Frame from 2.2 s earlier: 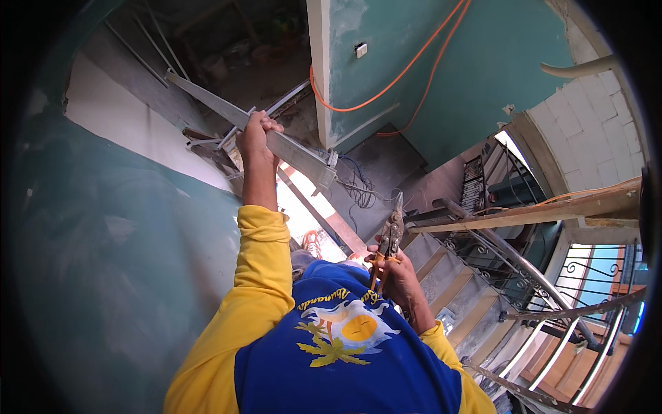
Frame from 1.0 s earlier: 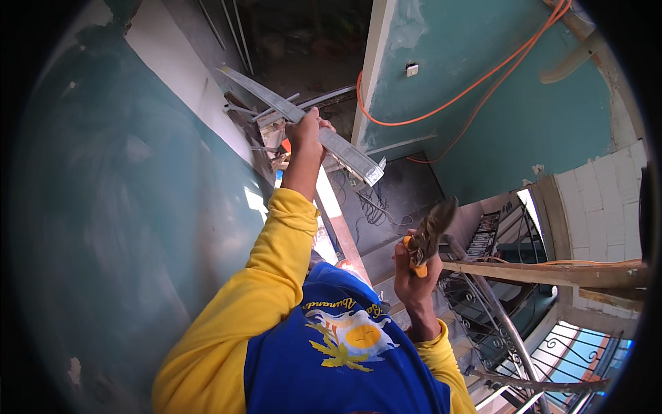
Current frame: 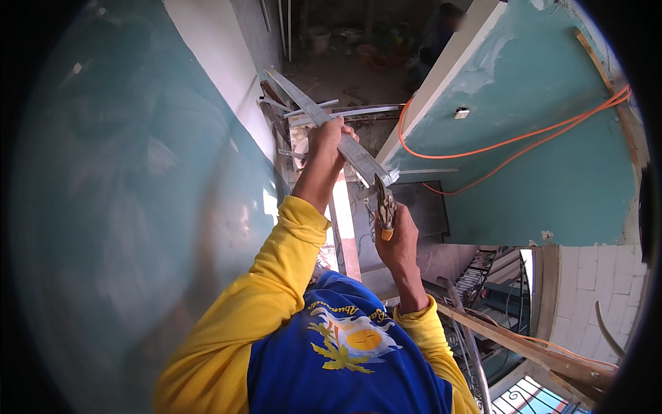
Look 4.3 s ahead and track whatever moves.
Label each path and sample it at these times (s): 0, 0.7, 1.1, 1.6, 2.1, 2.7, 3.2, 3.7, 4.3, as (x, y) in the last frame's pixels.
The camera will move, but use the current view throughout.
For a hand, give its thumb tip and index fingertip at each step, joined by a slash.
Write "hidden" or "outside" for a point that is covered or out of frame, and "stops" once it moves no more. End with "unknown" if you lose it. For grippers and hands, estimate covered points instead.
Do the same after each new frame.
long galvanized metal channel: (316, 113) (250, 149) (250, 169) (262, 177) (264, 163) (237, 121) (224, 118) (218, 201) (247, 257)
tin snips with orange-yellow handles: (385, 210) (343, 187) (299, 158) (304, 166) stops
claw hammer with orange and black handle: hidden hidden hidden (321, 165) (322, 168) (295, 59) (276, 25) (264, 43) (303, 38)
left hand: (337, 115)/(336, 119) (262, 206)/(245, 192) (272, 254)/(258, 246) (291, 258)/(277, 252) (287, 249)/(274, 242) (250, 296)/(245, 293) (250, 375)/(239, 372) (253, 376)/(242, 376) (258, 340)/(241, 340)
right hand: (384, 216)/(394, 213) (344, 199)/(343, 202) (296, 150)/(300, 162) (309, 171)/(306, 176) (316, 180)/(317, 185) (280, 65)/(276, 69) (254, 23)/(244, 26) (234, 53)/(237, 58) (267, 47)/(270, 56)

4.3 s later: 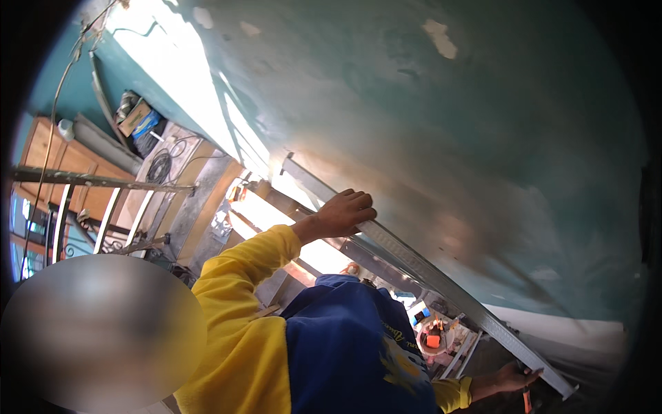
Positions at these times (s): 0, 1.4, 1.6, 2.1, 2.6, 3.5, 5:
long galvanized metal channel: (429, 274) (492, 326) (491, 324) (490, 307) (484, 297) (501, 298) (492, 308)
claw hammer with orange and black handle: (526, 395) (543, 383) (548, 380) (531, 337) (541, 388) (497, 378) outside
left hand: (359, 226)/(371, 216) (431, 308)/(429, 286) (432, 307)/(432, 288) (470, 305)/(469, 297) (473, 306)/(469, 292) (499, 305)/(487, 296) (483, 309)/(472, 305)
right hand: (541, 369)/(534, 368) (550, 358)/(546, 373) (552, 348)/(546, 367) (521, 316)/(524, 328) (535, 387)/(548, 378) (516, 387)/(531, 371) outside/(559, 408)

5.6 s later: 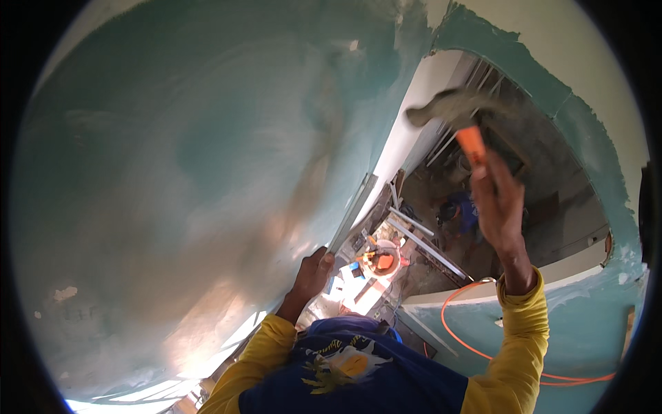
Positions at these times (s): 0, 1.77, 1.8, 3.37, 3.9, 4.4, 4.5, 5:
long galvanized metal channel: (337, 240) (332, 246) (328, 250) (287, 319) (316, 302) (333, 281) (324, 284) (313, 285)
claw hammer with orange and black handle: (475, 151) (423, 188) (415, 194) (400, 267) (394, 247) (377, 247) (362, 249) (359, 252)
left hand: (332, 259)/(331, 270) (321, 261)/(327, 270) (322, 262)/(327, 271) outside/(171, 406) (184, 386)/(191, 377) (325, 252)/(322, 241) (346, 244)/(341, 221) (350, 222)/(341, 198)
right hand: (471, 179)/(473, 153) (452, 189)/(442, 175) (433, 203)/(426, 187) (405, 246)/(399, 254) (398, 223)/(389, 230) (375, 227)/(365, 232) (351, 237)/(346, 236) (338, 259)/(349, 247)

